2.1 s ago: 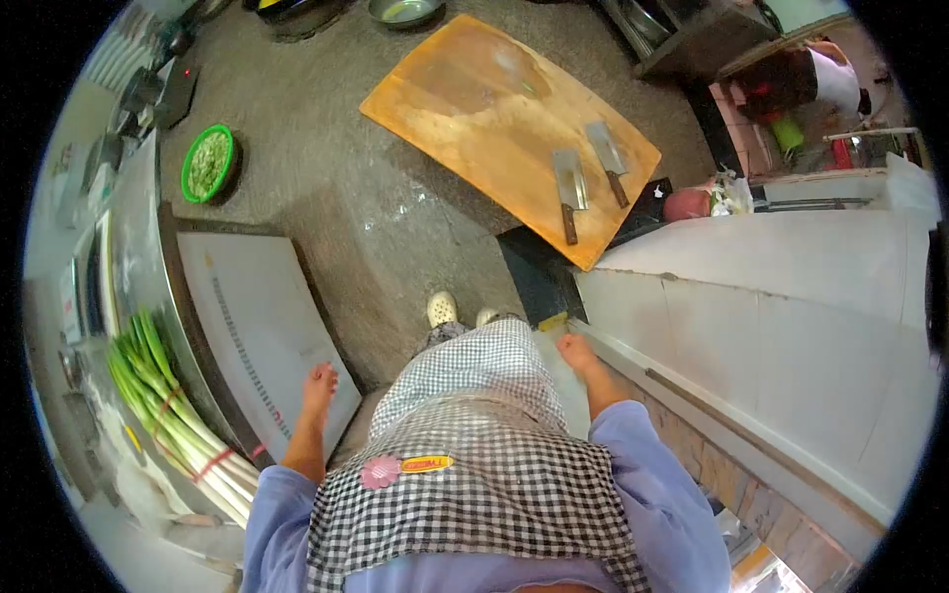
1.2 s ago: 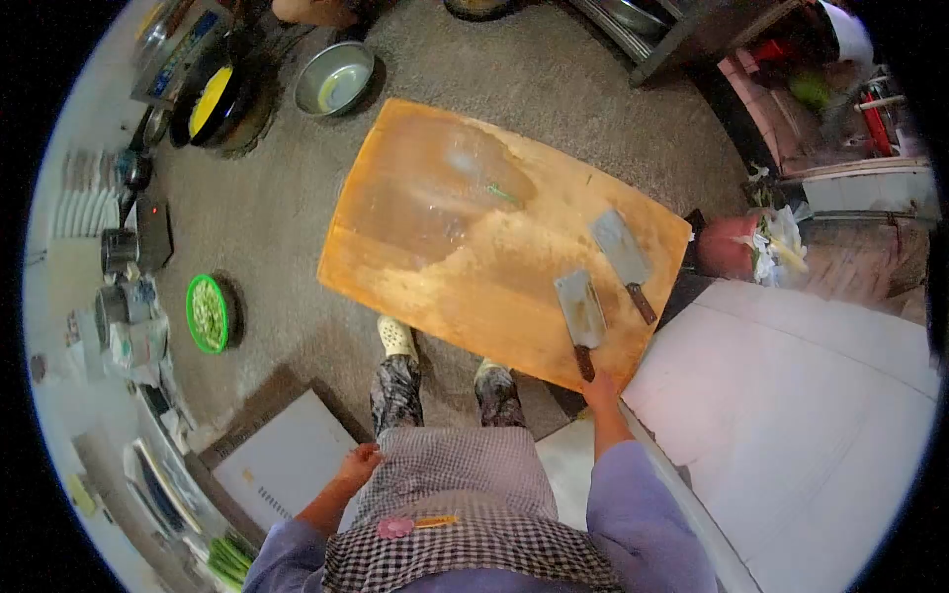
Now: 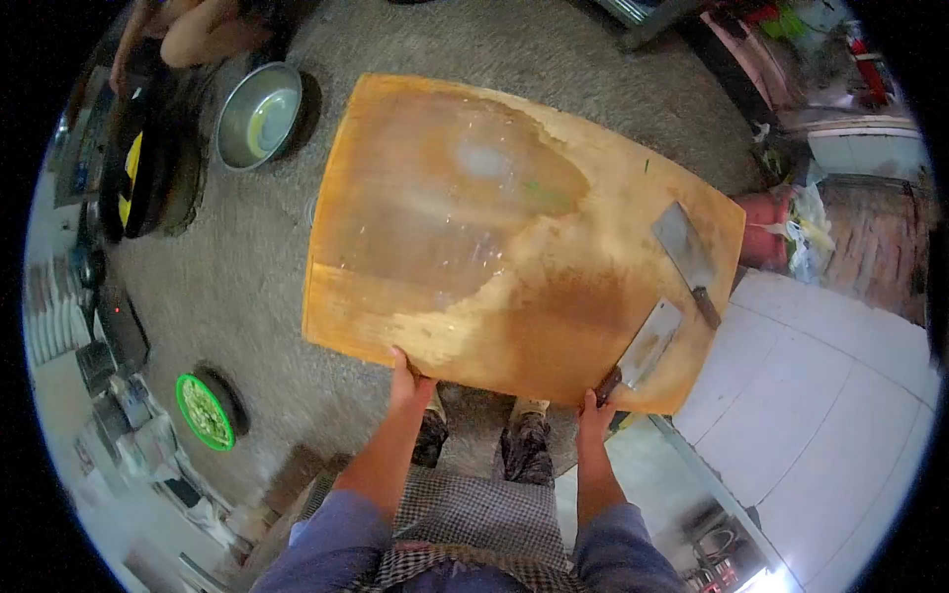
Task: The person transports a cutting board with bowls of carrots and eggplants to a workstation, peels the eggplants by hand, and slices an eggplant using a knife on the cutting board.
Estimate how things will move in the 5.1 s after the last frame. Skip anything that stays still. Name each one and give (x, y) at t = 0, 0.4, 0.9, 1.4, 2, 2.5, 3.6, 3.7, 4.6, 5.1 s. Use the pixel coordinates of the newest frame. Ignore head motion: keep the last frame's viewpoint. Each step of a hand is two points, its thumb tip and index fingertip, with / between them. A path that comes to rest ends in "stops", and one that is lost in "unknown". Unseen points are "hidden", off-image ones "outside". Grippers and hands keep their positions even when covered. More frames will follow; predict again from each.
low wooden cutting-board table: (507, 240) (547, 167) (548, 158) (540, 149) (560, 160) stops
smooth steel cleaver with dark wooden handle: (641, 351) (674, 277) (581, 161) (571, 18) (547, 8) (523, 27) (576, 145) (572, 160) (562, 165) (562, 165)
textured steel cleaver with reddish wooden handle: (687, 258) (713, 193) stops
left hand: (392, 347)/(418, 336) (423, 237)/(440, 264) (420, 222)/(421, 249) (425, 245)/(424, 263) (258, 311)/(256, 318) (260, 295)/(258, 310) (369, 228)/(377, 240) (403, 235)/(404, 248) (443, 331)/(436, 343) (362, 362)/(360, 364)
right hand: (589, 391)/(602, 388) (627, 316)/(632, 317) (557, 241)/(588, 206) (555, 40)/(575, 28) (525, 35)/(552, 19) (492, 64)/(526, 46) (542, 223)/(573, 198) (552, 250)/(576, 228) (679, 200)/(669, 179) unknown

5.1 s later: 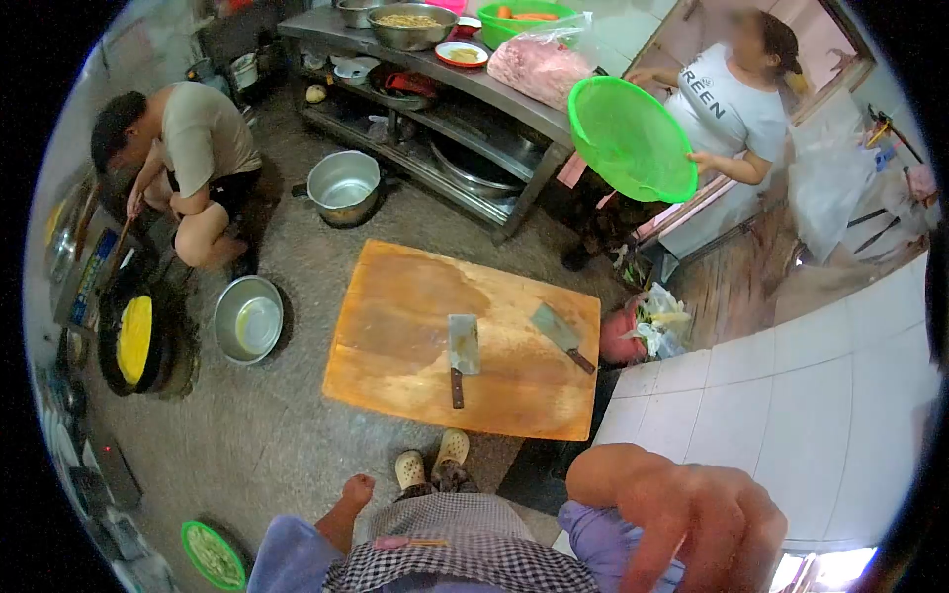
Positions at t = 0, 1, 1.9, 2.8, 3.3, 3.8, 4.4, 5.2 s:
low wooden cutting-board table: (463, 344) (463, 344) (463, 344) (475, 366) (466, 355) stops
left hand: (373, 479)/(370, 483) (386, 451)/(380, 454) (465, 508)/(467, 507) (492, 417)/(504, 410) (418, 540)/(411, 543) outside outside (382, 584)/(381, 586)
right hand: outside outside (793, 516)/(806, 504) (775, 497)/(784, 496) (795, 520)/(806, 510) (791, 525)/(798, 515) (790, 529)/(796, 522) (787, 531)/(794, 523)

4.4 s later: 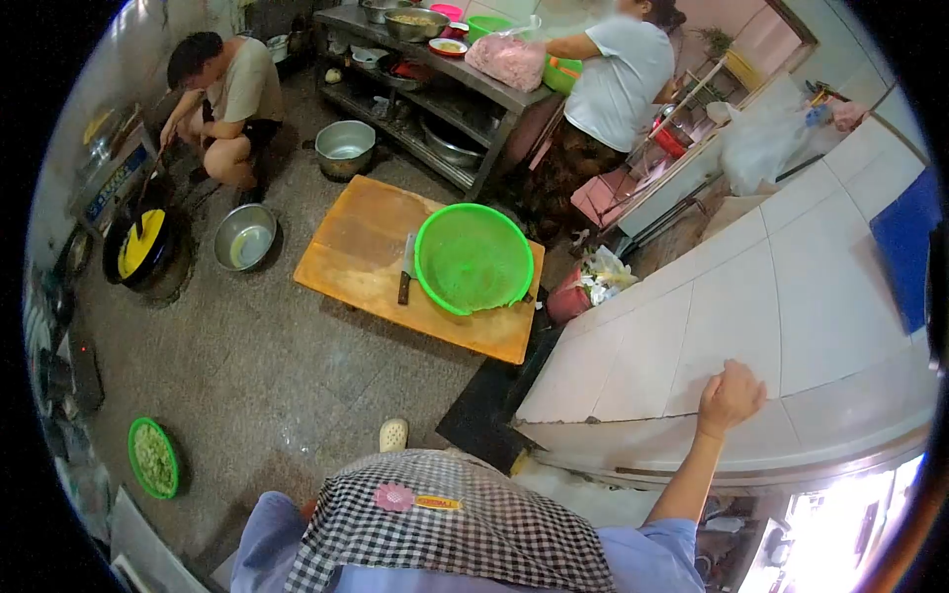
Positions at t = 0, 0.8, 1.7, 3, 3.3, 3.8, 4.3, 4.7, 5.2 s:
low wooden cutting-board table: (418, 267) (418, 267) (418, 267) (415, 314) (392, 332) (384, 323) (399, 338) (411, 340) (421, 377)
smooth steel cleaver with dark wooden handle: (408, 267) (408, 267) (408, 267) (378, 299) (354, 329) (355, 324) (341, 333) (345, 330) (366, 364)
textured steel cleaver with reddish wooden handle: hidden hidden hidden hidden hidden (464, 393) (481, 411) (472, 418) (466, 476)
large broken-rimmed green colander for eggplants: (473, 259) (473, 259) (473, 259) (457, 291) (433, 321) (426, 323) (432, 336) (436, 339) (449, 392)
left hand: (299, 478)/(297, 484) (298, 459)/(297, 466) (424, 350)/(434, 352) (404, 349)/(418, 346) (364, 390)/(378, 387) (393, 413)/(384, 416) (394, 419)/(385, 423) (386, 416)/(376, 423) (381, 461)/(371, 469)
right hand: (726, 374)/(730, 361) (723, 377)/(728, 364) (705, 348)/(723, 355) (708, 354)/(721, 362) (713, 359)/(730, 364) (530, 346)/(531, 336) (507, 335)/(506, 336) (511, 347)/(510, 350) (517, 414)/(518, 414)

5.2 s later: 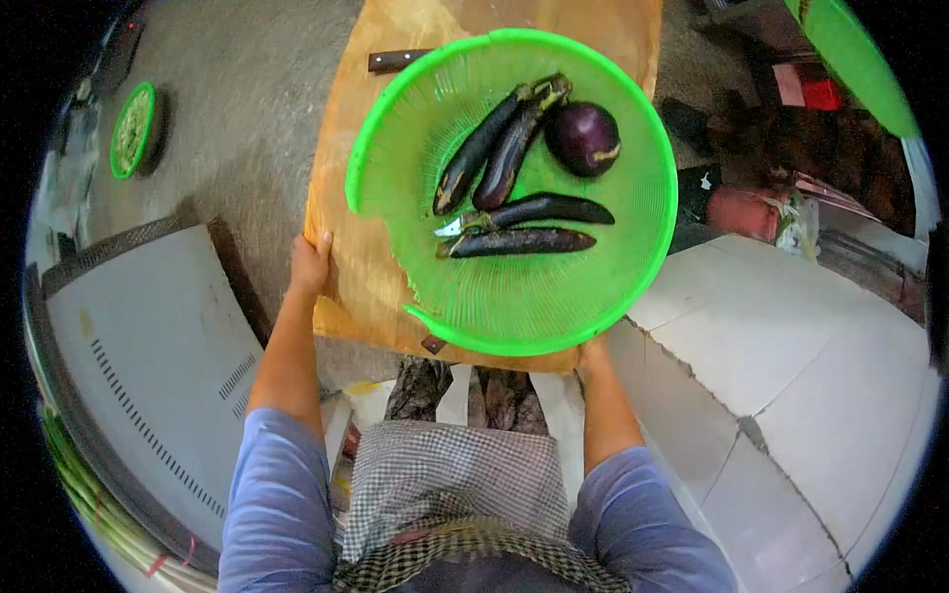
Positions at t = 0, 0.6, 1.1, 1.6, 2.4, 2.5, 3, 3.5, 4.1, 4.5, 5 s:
low wooden cutting-board table: (482, 133) (476, 226) (404, 258) (414, 267) (368, 385) (369, 388) (399, 446) (428, 408) (425, 404) (430, 400) (438, 408)
smooth steel cleaver with dark wooden handle: (400, 61) (382, 168) (359, 208) (361, 212) (319, 301) (317, 298) (340, 385) (362, 372) (363, 374) (377, 378) (389, 369)
textured steel cleaver with reddish wooden handle: (434, 344) (427, 410) (424, 453) (438, 444) (410, 484) (410, 486) (423, 519) (415, 505) (438, 504) (437, 504) hidden
large broken-rimmed green colander for eggplants: (512, 193) (497, 302) (466, 349) (478, 346) (432, 437) (432, 438) (444, 493) (446, 471) (454, 458) (457, 458) (460, 452)
small green basket of carrots: hidden (710, 32) (474, 58) (478, 73) (354, 302) (354, 283) (417, 395) (475, 323) (431, 309) (456, 314) (510, 336)
left hand: (328, 233)/(311, 238) (343, 332)/(332, 325) (326, 375)/(311, 371) (339, 379)/(321, 373) (326, 420)/(312, 412) (322, 419)/(307, 411) (339, 472)/(328, 464) (342, 446)/(328, 438) (364, 455)/(354, 448) stops
right hand: (584, 306)/(582, 303) (569, 375)/(571, 364) (552, 391)/(550, 384) (563, 380)/(556, 378) (515, 453)/(512, 438) (518, 451)/(513, 437) (521, 477)/(517, 468) (503, 471)/(501, 465) (526, 465)/(528, 455) (524, 463)/(525, 452) (515, 458)/(515, 448)

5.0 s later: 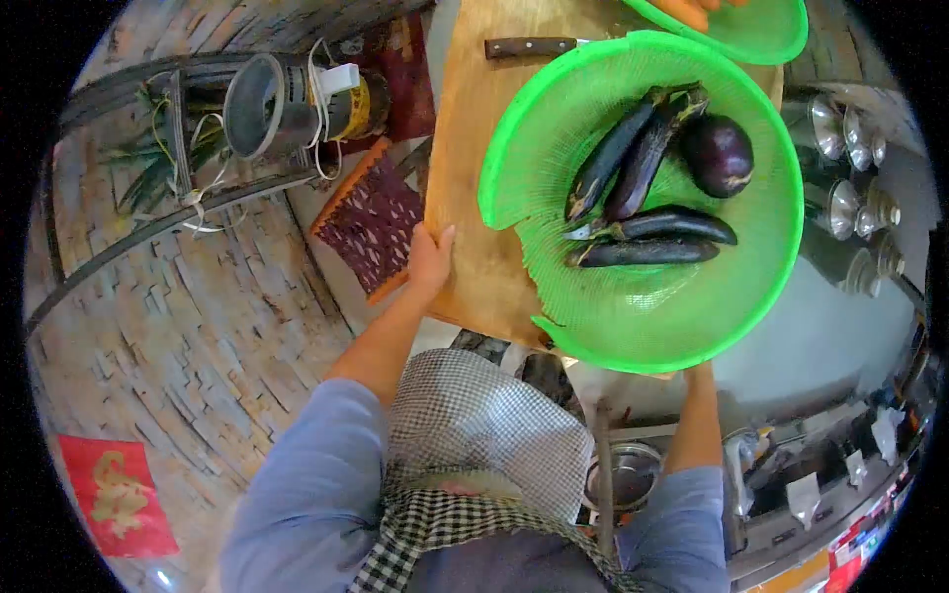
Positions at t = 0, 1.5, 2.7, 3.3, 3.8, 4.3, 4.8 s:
low wooden cutting-board table: (601, 148) (560, 271) stops
smooth steel cleaver with dark wooden handle: (537, 47) hidden hidden hidden hidden hidden (374, 382)
large broken-rimmed green colander for eggplants: (642, 200) (669, 359) stops
wooden stool with dark red woven seat: (371, 219) (376, 241) hidden hidden hidden hidden hidden
left hand: (451, 231)/(430, 228) (448, 234)/(438, 205) (377, 353)/(363, 348) (379, 332)/(369, 326) (393, 311)/(385, 304) (410, 326)/(413, 318) (374, 392)/(373, 381)
right hand: (693, 311)/(689, 304) (500, 467)/(500, 463) (535, 476)/(535, 470) (551, 477)/(553, 469) (540, 482)/(543, 474) (526, 489)/(531, 484) (479, 503)/(481, 498)

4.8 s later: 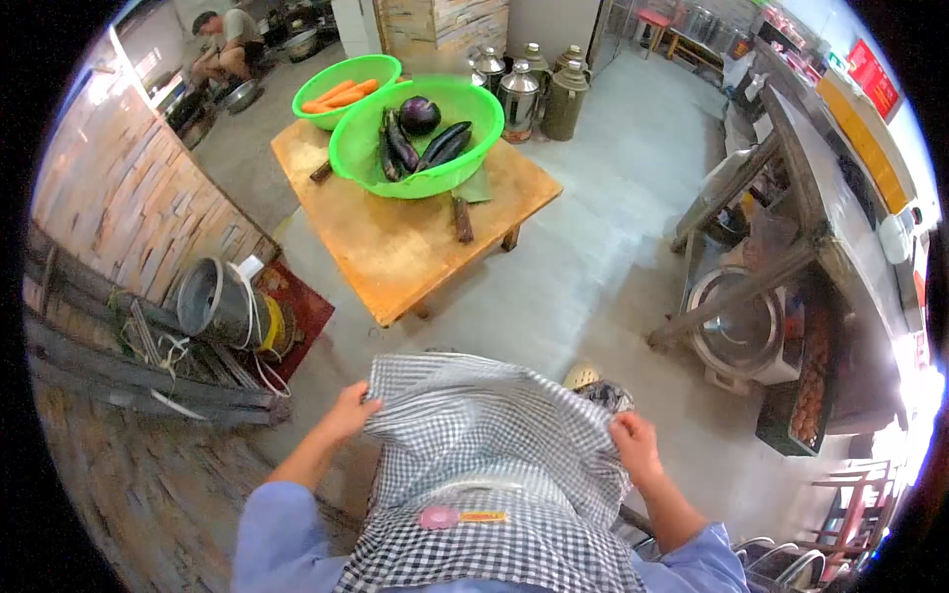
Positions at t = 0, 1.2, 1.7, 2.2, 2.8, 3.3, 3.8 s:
low wooden cutting-board table: (408, 193) (409, 179) (413, 178) (406, 162) (423, 169) (427, 173) (433, 163)
smooth steel cleaver with dark wooden handle: (322, 172) (329, 153) (328, 154) (324, 142) (361, 129) (379, 132) (384, 129)
textured steel cleaver with reddish wooden handle: (466, 206) (470, 216) (469, 224) (472, 233) (439, 268) (452, 266) (468, 236)
large broken-rimmed green colander for eggplants: (417, 136) (419, 142) (419, 144) (420, 147) (442, 165) (457, 168) (464, 149)
small green basket of carrots: (346, 89) (350, 89) (352, 83) (353, 84) (422, 82) (440, 84) (439, 77)
left hand: (380, 402)/(376, 398) (344, 260)/(353, 267) (342, 267)/(351, 271) (339, 271)/(351, 277) (332, 237)/(337, 253) (349, 225)/(351, 236) (366, 221)/(365, 230)
right hand: (610, 429)/(608, 428) (532, 161)/(544, 163) (525, 160)/(535, 178) (527, 158)/(539, 177) (532, 219)/(542, 233) (541, 236)/(550, 253) (517, 232)/(528, 222)

